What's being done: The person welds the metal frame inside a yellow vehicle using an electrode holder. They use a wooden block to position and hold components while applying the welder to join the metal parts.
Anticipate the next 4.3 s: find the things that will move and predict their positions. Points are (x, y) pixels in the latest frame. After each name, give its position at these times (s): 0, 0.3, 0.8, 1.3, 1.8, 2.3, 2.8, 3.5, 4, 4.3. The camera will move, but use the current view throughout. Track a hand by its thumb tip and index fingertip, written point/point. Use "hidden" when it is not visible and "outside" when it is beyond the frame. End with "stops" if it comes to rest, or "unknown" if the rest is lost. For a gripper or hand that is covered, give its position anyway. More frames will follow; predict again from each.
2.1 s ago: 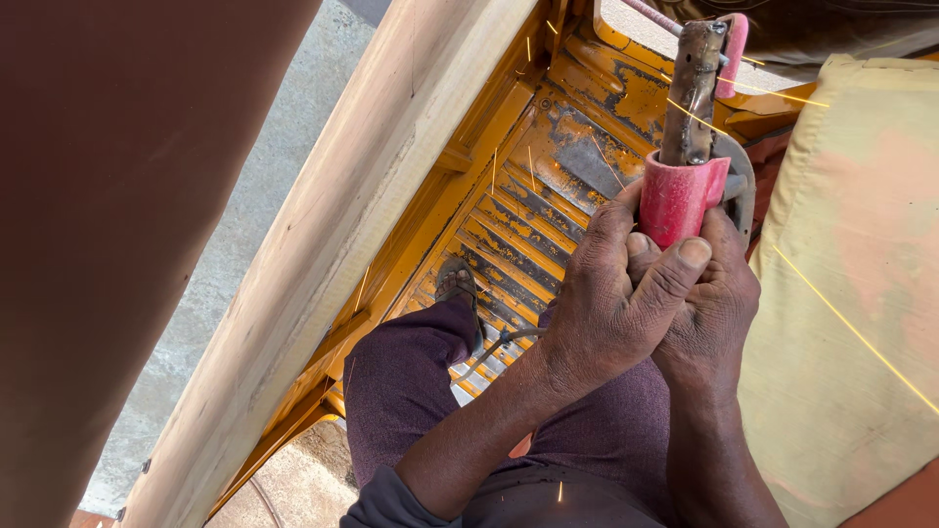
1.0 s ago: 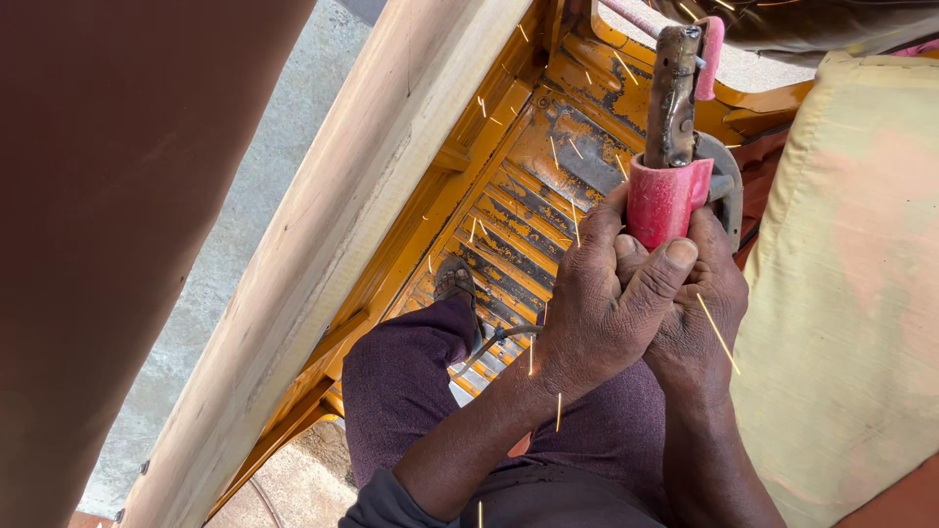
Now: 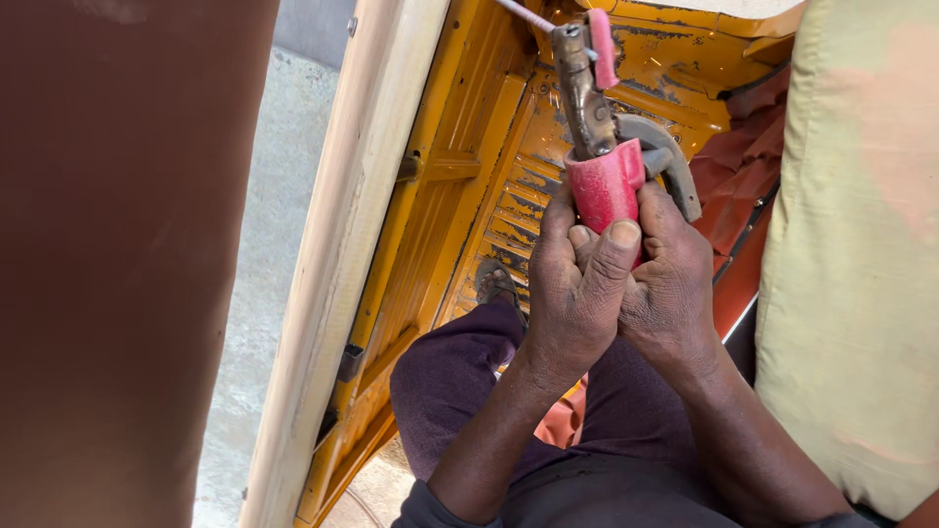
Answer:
red-handled welding electrode holder: (605, 179) (608, 177) (612, 176) (613, 177) (664, 201) (599, 224) (597, 173) (600, 163) (604, 154) (605, 154)
left hand: (628, 230)/(595, 171) (630, 232)/(596, 173) (631, 230)/(597, 169) (630, 231)/(598, 170) (673, 291)/(612, 219) (599, 282)/(551, 232) (598, 239)/(561, 191) (614, 221)/(578, 172) (619, 211)/(581, 163) (620, 211)/(582, 162)
right hand: (573, 234)/(609, 213) (574, 236)/(608, 210) (578, 233)/(611, 207) (579, 234)/(612, 207) (657, 257)/(643, 232) (594, 246)/(563, 242) (564, 206)/(582, 208) (566, 195)/(593, 188) (570, 186)/(596, 185) (570, 187)/(598, 186)

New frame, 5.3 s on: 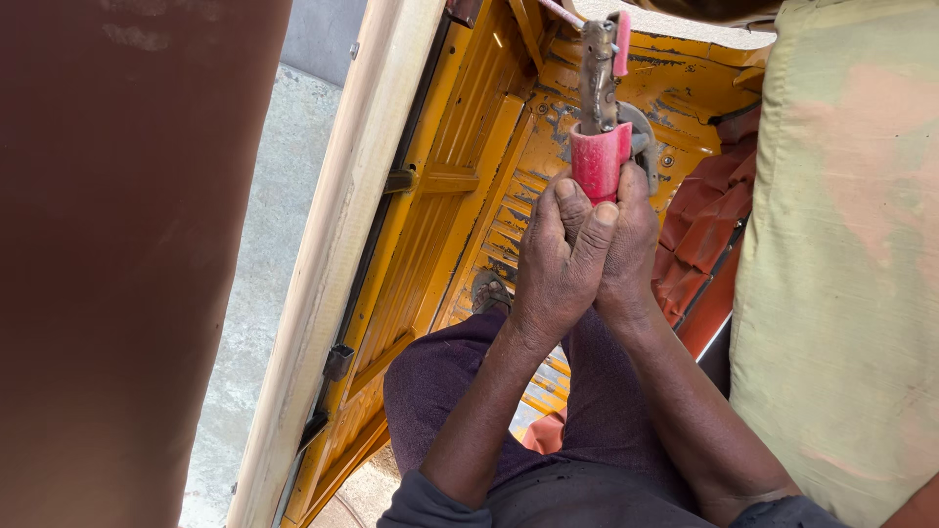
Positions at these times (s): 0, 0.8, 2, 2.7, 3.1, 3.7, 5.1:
red-handled welding electrode holder: (599, 153) (598, 149) (657, 183) (625, 240) (627, 213) (617, 195) (633, 198)
left hand: (611, 209)/(578, 165) (614, 210)/(582, 168) (643, 286)/(588, 219) (412, 342)/(388, 308) (342, 371)/(277, 357) (339, 318)/(280, 282) unknown
right hand: (567, 183)/(595, 183) (568, 183)/(598, 180) (650, 197)/(624, 191) (644, 225)/(612, 236) (630, 220)/(606, 233) (621, 210)/(596, 218) (620, 202)/(611, 214)

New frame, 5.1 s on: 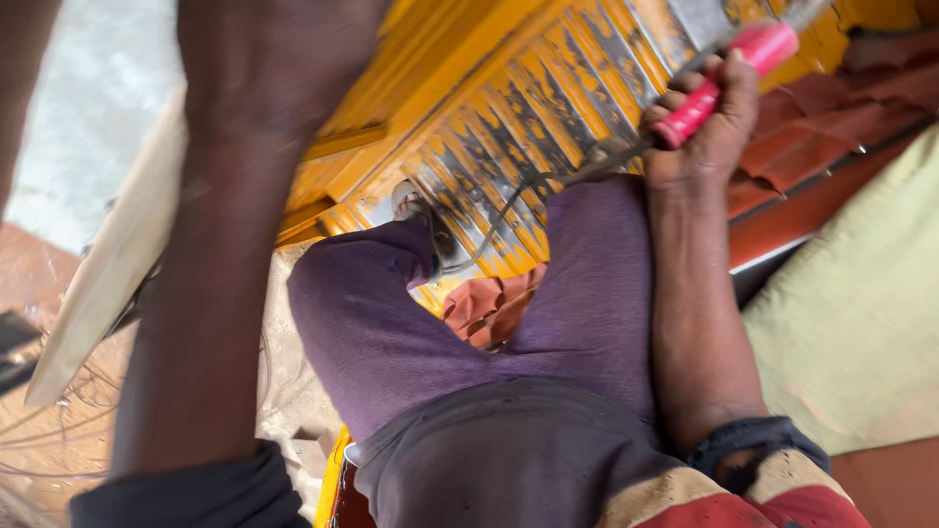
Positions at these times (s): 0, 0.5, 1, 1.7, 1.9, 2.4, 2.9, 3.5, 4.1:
red-handled welding electrode holder: (756, 56) (707, 107) (713, 87) (726, 44) outside (685, 37) (638, 79) (571, 15) outside
right hand: (737, 53)/(711, 68) (747, 73)/(721, 91) unknown

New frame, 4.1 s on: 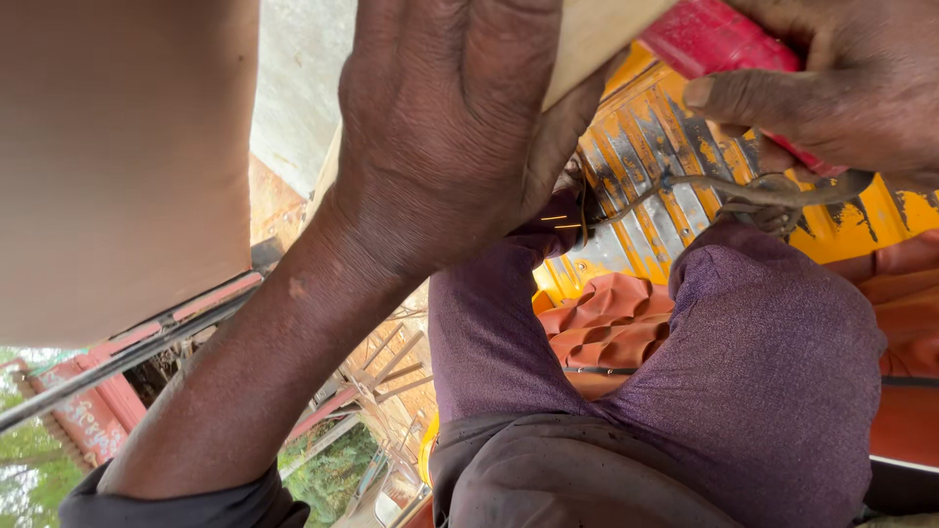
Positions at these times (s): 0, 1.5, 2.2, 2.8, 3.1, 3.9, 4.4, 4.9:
red-handled welding electrode holder: (707, 41) (685, 28) (701, 27) (692, 39) (703, 37) (680, 43) (666, 47) (670, 47)
left hand: (527, 106)/(528, 6) (499, 51)/outside (515, 74)/outside (511, 80)/outside (512, 83)/outside (505, 80)/outside (505, 78)/outside (503, 78)/outside
right hand: (688, 96)/(690, 31) (671, 72)/(713, 95) (695, 74)/(700, 50) (694, 81)/(713, 85) (695, 68)/(726, 98) (678, 90)/(676, 55) (668, 103)/(681, 72) (664, 95)/(679, 60)

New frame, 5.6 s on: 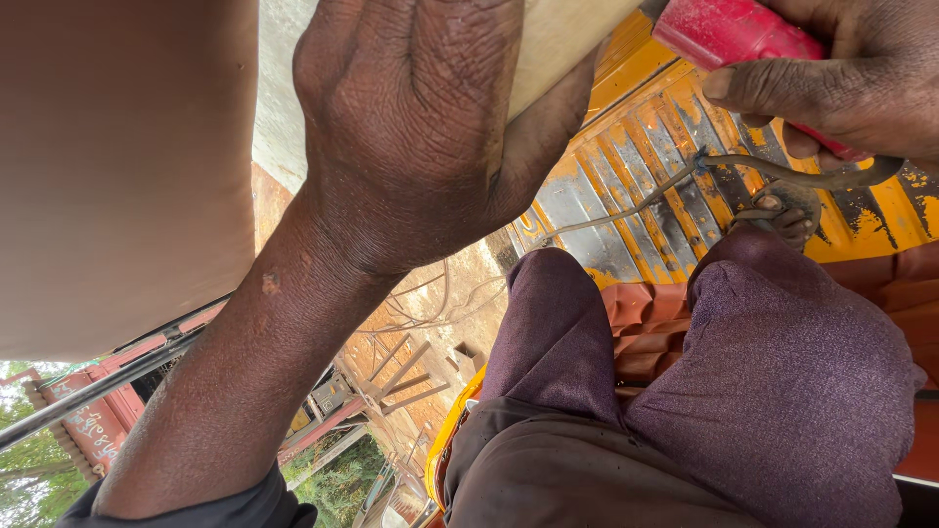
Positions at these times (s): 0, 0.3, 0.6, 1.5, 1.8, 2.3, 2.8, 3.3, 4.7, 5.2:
red-handled welding electrode holder: (714, 32) (716, 35) (715, 37) (705, 39) (770, 82) outside outside outside (671, 186) (684, 126)
left hand: (519, 106)/outside (523, 101)/outside (520, 103)/outside (509, 105)/outside (562, 87)/outside (545, 59)/outside (558, 62)/outside (582, 46)/outside unknown
right hand: (712, 89)/(714, 40) (712, 93)/(716, 50) (712, 95)/(712, 65) (693, 111)/(706, 74) (763, 170)/(782, 83) outside outside outside (667, 205)/(657, 174) (703, 160)/(675, 126)

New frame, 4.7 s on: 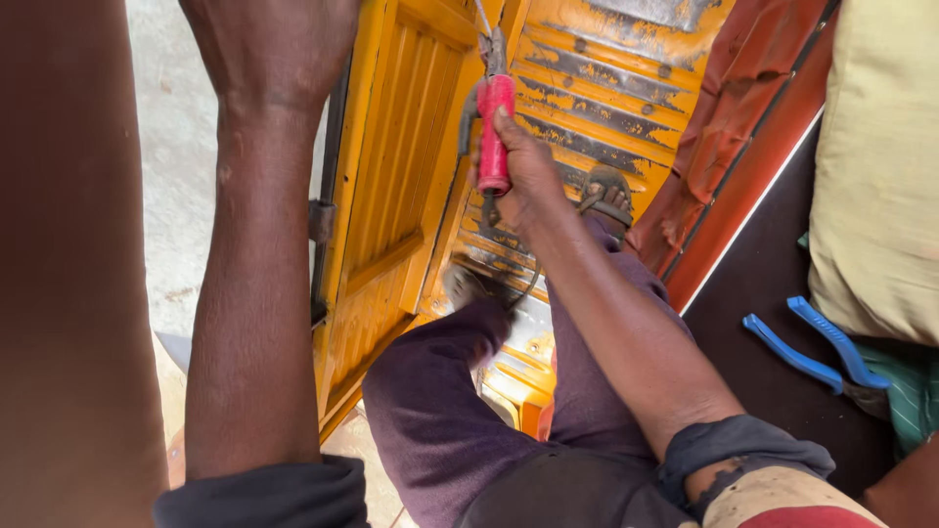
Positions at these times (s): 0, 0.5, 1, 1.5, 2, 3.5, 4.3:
red-handled welding electrode holder: (496, 103) (451, 52) (436, 14) outside outside outside outside
right hand: (503, 106)/(488, 115) (476, 49)/(452, 64) (459, 5)/(433, 23) outside outside outside outside

